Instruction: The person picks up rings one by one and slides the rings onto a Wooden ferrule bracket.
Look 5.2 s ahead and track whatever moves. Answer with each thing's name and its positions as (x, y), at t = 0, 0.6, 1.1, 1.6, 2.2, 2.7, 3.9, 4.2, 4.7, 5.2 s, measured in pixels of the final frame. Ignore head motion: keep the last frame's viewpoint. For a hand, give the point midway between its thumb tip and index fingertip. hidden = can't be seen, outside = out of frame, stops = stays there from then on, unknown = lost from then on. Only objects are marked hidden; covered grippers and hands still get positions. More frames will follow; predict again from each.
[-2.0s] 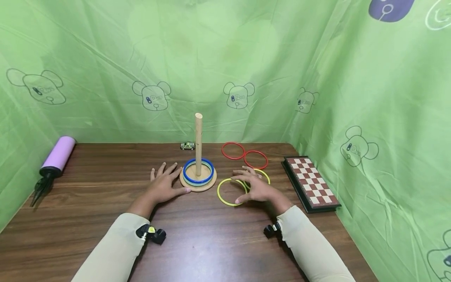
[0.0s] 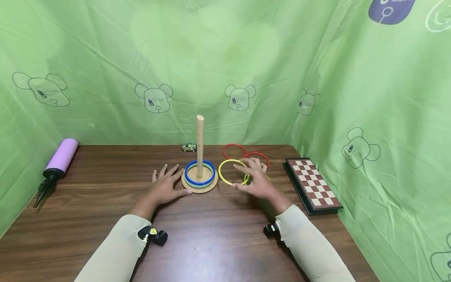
yellow plastic ring: (234, 172) (236, 156) (232, 144) (231, 127) (210, 123) (204, 136) (203, 160) (202, 165) (200, 169) (200, 171)
right hand: (232, 176) (232, 158) (229, 146) (228, 129) (208, 126) (204, 138) (202, 163) (201, 168) (199, 172) (199, 173)

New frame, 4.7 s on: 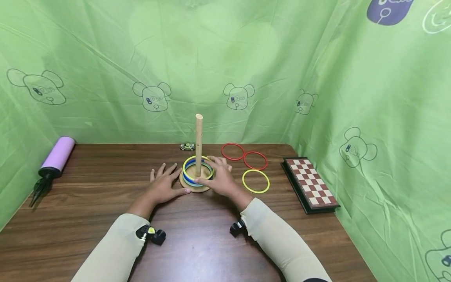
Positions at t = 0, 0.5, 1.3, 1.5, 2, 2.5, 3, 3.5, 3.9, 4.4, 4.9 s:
right hand: (197, 171) (197, 172) (197, 173) (198, 172) (210, 171) (227, 172) (243, 175) (253, 180) stops

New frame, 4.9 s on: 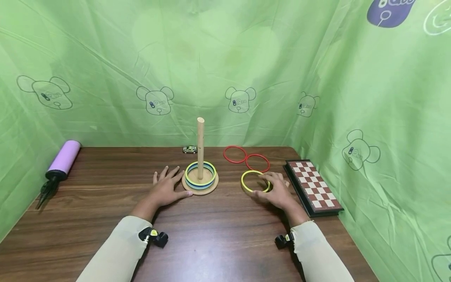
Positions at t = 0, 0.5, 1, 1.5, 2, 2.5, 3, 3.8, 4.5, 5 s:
yellow plastic ring: (255, 182) (251, 172) (241, 159) (233, 143) (228, 124) (209, 121) (203, 136) (201, 161) (201, 169) (200, 171)
right hand: (256, 185) (250, 175) (239, 162) (231, 145) (226, 126) (210, 123) (203, 138) (203, 164) (202, 173) (202, 176)

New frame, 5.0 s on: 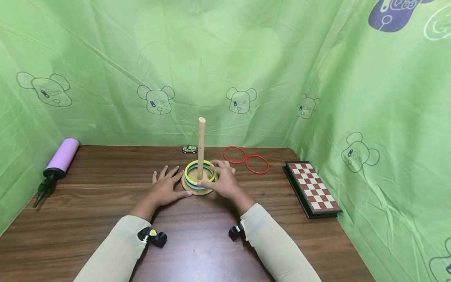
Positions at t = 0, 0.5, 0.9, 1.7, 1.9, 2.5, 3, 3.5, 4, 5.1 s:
right hand: (202, 176) (201, 177) (200, 177) (219, 160) (225, 158) (235, 155) (234, 157) (233, 160) (232, 160) (227, 155)

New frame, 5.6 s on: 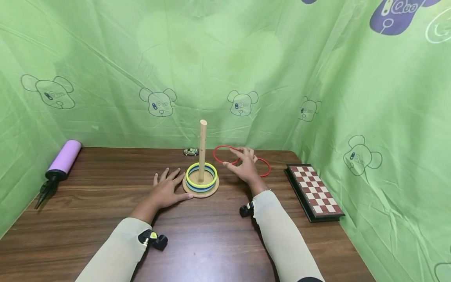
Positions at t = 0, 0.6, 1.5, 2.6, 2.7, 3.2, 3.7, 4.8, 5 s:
red plastic ring: (227, 154) (226, 145) (225, 120) (205, 146) (205, 150) (203, 163) (202, 166) (202, 172) (202, 172)
right hand: (225, 156) (226, 147) (226, 123) (209, 151) (209, 154) (206, 166) (206, 169) (206, 176) (206, 177)

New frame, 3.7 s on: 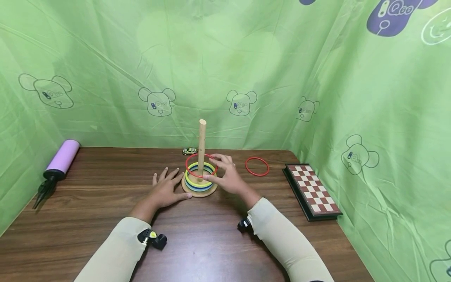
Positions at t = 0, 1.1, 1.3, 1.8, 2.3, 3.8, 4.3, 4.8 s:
right hand: (205, 169) (205, 176) (205, 176) (205, 178) (204, 178) (243, 162) (252, 163) (254, 166)

